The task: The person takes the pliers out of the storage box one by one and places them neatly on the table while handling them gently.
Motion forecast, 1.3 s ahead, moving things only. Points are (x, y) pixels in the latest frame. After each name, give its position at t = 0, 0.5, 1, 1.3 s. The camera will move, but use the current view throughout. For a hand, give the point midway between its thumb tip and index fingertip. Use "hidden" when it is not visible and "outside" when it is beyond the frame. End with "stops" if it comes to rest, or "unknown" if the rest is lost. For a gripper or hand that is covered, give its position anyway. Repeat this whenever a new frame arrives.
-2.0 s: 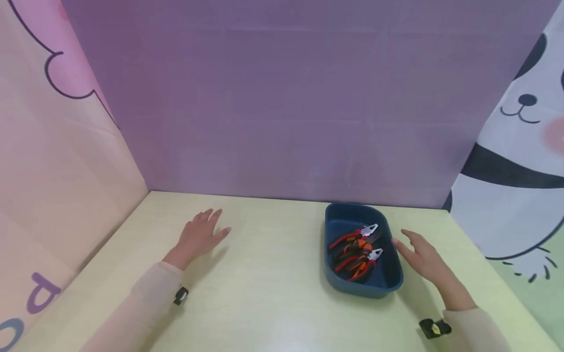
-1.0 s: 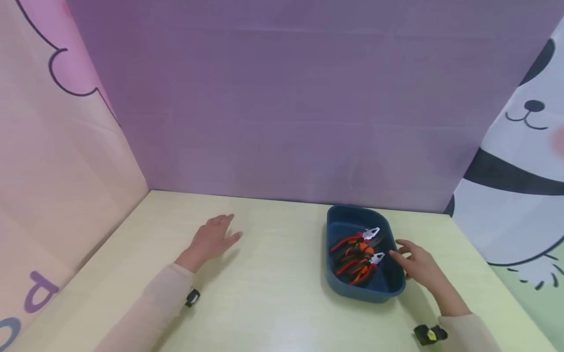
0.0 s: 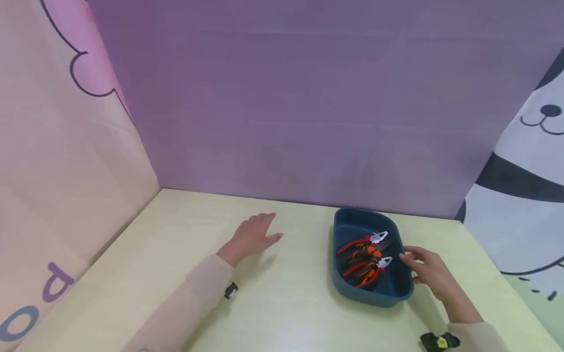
left hand: (280, 223) (308, 226) (329, 226) (341, 227)

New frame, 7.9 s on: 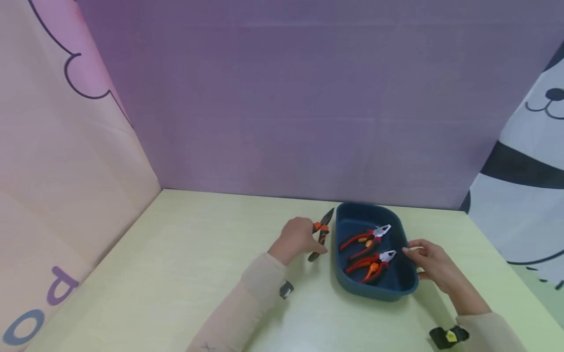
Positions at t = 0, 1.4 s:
black and orange needle-nose pliers: (320, 229) (308, 241)
left hand: (319, 247) (309, 253)

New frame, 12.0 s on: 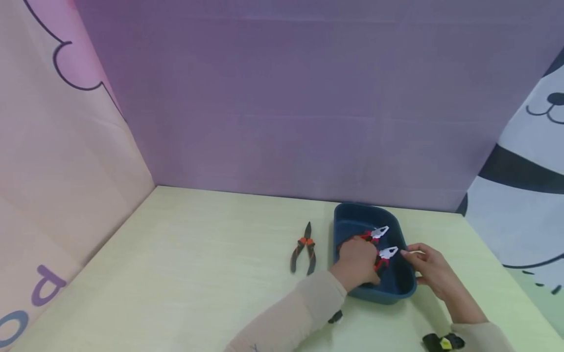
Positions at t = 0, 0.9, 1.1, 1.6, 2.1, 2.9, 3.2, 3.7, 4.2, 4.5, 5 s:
red and black combination pliers: (379, 259) (375, 248) (369, 246) (355, 242) (343, 241) (318, 234) (312, 234) (303, 231) (294, 230) (289, 231) (281, 231)
left hand: (375, 272) (368, 266) (363, 265) (348, 262) (336, 257) (313, 252) (307, 252) (299, 249) (291, 246) (288, 245) (280, 243)

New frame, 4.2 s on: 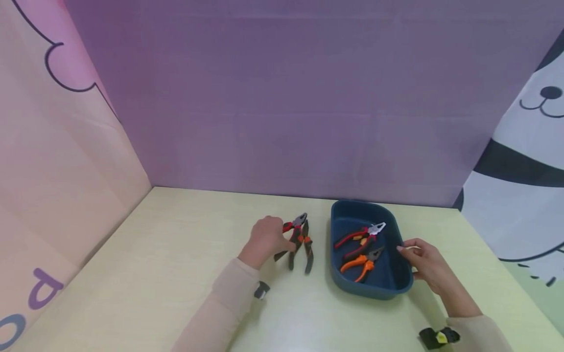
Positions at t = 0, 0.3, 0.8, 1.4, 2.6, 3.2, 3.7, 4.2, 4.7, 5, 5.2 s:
red and black combination pliers: (292, 229) (287, 229) (278, 230) (276, 233) (279, 234) stops
left hand: (289, 245) (286, 243) (277, 241) (275, 243) (280, 248) (281, 249) (282, 249) (283, 250) (282, 249) (282, 241) (283, 238)

